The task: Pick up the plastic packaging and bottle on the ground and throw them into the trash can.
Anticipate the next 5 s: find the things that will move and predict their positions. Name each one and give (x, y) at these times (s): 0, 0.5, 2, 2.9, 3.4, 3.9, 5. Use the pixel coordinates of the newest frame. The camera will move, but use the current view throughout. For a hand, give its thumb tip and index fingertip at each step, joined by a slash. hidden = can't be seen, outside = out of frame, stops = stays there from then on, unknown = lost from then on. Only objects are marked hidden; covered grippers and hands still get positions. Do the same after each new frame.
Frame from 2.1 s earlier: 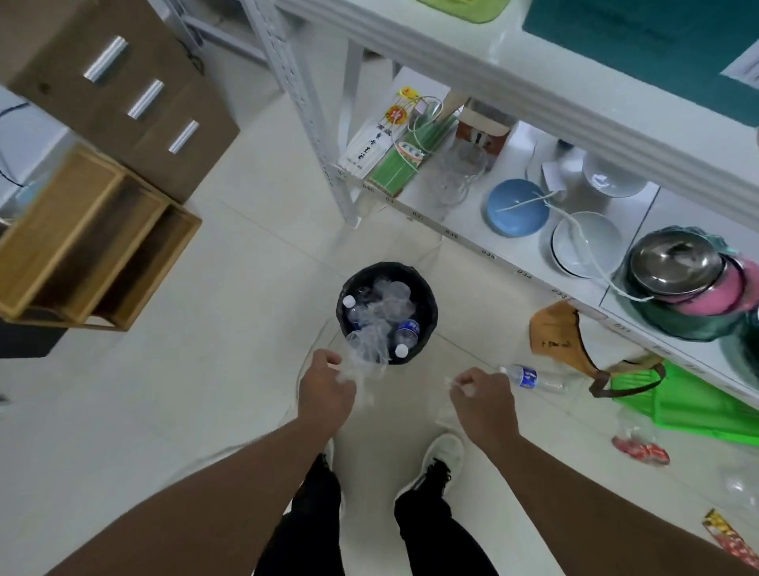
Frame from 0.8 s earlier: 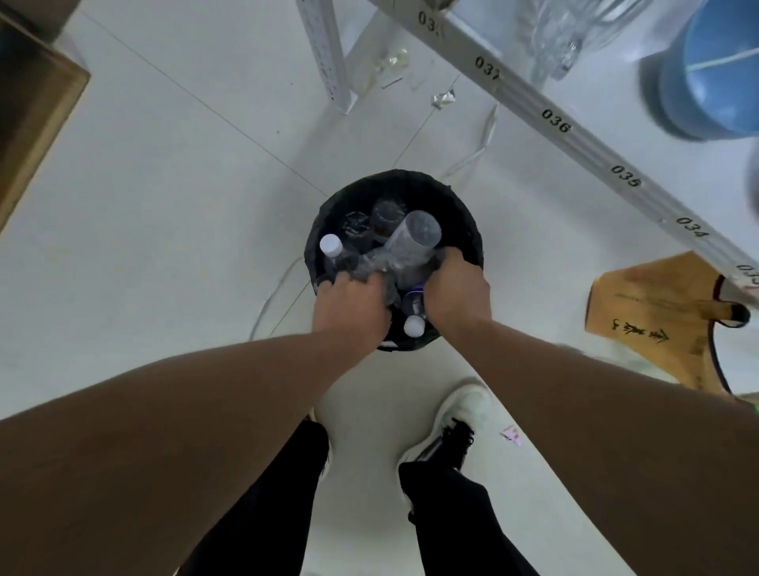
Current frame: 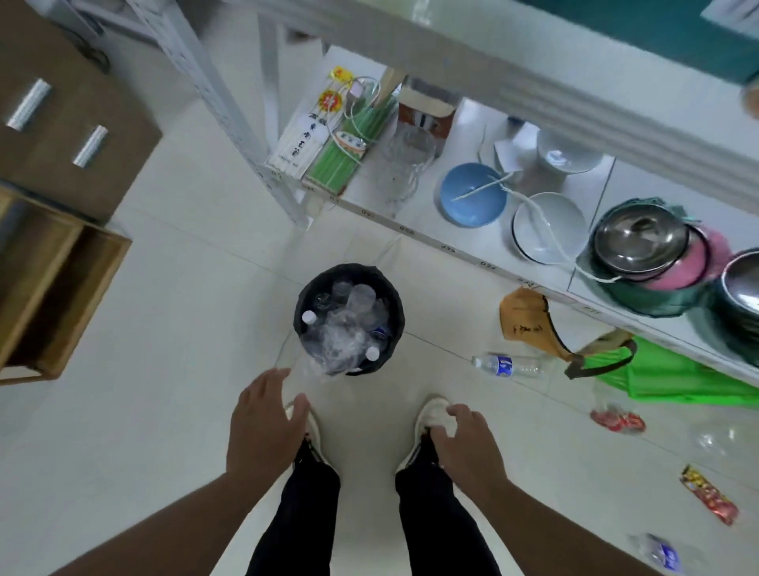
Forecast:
clear bottle with blue label: (512, 366) (512, 366) (512, 366) (518, 373) (503, 391) (554, 478) (239, 419)
small pink wrapper scrap: (477, 431) (477, 431) (477, 431) (477, 431) (500, 463) outside (432, 500)
left hand: (300, 399)/(289, 377) (358, 473)/(352, 422) (589, 522)/(582, 458) (508, 386)/(520, 357) (494, 407)/(502, 377) (546, 517)/(532, 473) (251, 462)/(202, 438)
right hand: (437, 426)/(445, 414) (500, 574)/(533, 542) outside (483, 430)/(496, 417) (498, 472)/(499, 464) outside (423, 513)/(409, 509)

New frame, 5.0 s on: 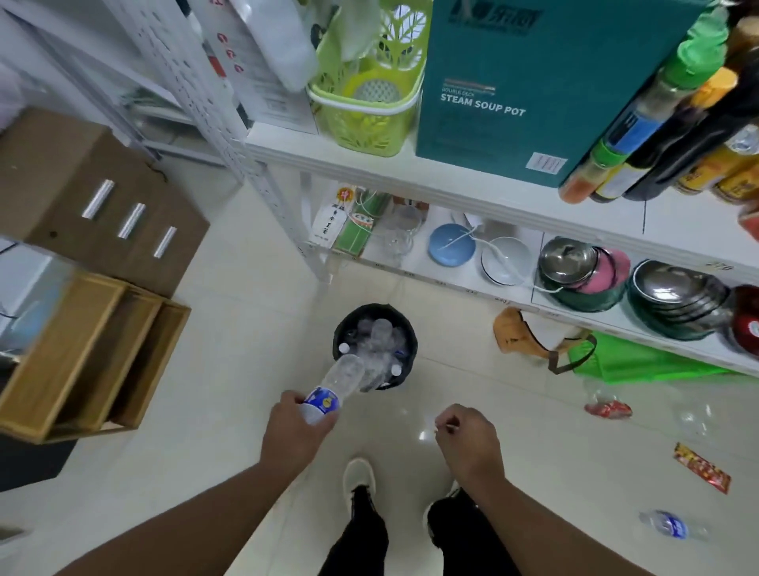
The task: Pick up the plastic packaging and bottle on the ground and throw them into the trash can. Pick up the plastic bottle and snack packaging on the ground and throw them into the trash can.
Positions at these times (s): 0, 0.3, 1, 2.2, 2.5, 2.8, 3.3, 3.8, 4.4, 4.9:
clear bottle with blue label: (331, 391) (339, 360) (362, 334) stops
small pink wrapper scrap: (448, 428) (426, 390) (396, 341) hidden hidden hidden hidden hidden hidden hidden
left hand: (340, 416)/(309, 407) (345, 384)/(319, 372) (371, 353)/(347, 340) (488, 399)/(459, 350) (582, 487)/(553, 407) outside/(714, 520) outside outside (739, 472)/(725, 439) (625, 430)/(635, 406)
right hand: (444, 435)/(435, 431) (435, 381)/(430, 381) (396, 341)/(400, 337) (582, 463)/(613, 446) outside outside outside outside outside (685, 502)/(696, 533)

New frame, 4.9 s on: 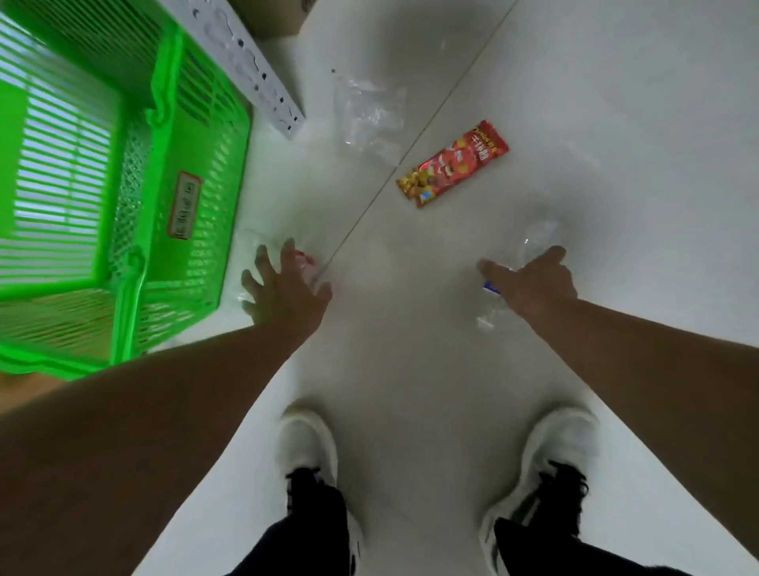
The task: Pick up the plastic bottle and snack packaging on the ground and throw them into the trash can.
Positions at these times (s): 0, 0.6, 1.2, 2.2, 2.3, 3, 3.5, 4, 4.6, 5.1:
red and clear plastic packaging: (301, 264) (216, 332) hidden hidden hidden hidden hidden outside outside outside
clear bottle with blue label: (516, 273) (557, 327) hidden hidden hidden hidden hidden outside outside outside
left hand: (328, 291)/(291, 247) (206, 396)/(208, 307) unknown
right hand: (479, 266)/(540, 264) (514, 348)/(567, 339) unknown

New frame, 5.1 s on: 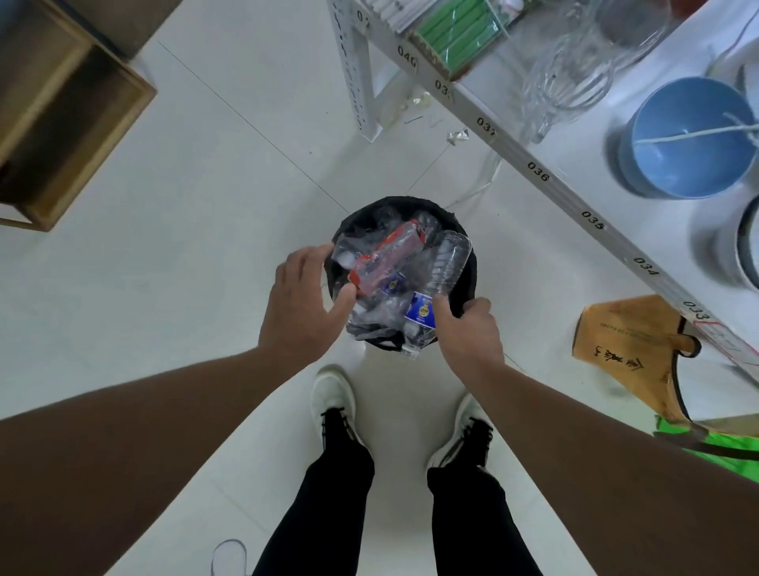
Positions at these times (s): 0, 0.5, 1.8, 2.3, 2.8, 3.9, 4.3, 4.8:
left hand: (346, 286)/(330, 251) (351, 389)/(319, 341) unknown
right hand: (440, 296)/(458, 311) (506, 411)/(531, 381) unknown

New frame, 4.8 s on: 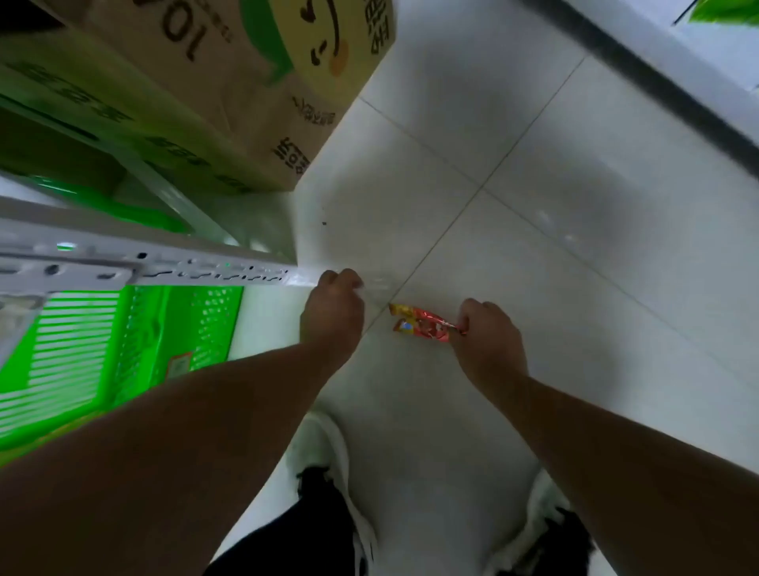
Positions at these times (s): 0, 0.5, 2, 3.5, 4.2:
red and yellow snack wrapper: (427, 323) outside hidden outside outside
small clear plastic wrapper: (370, 286) outside hidden outside outside

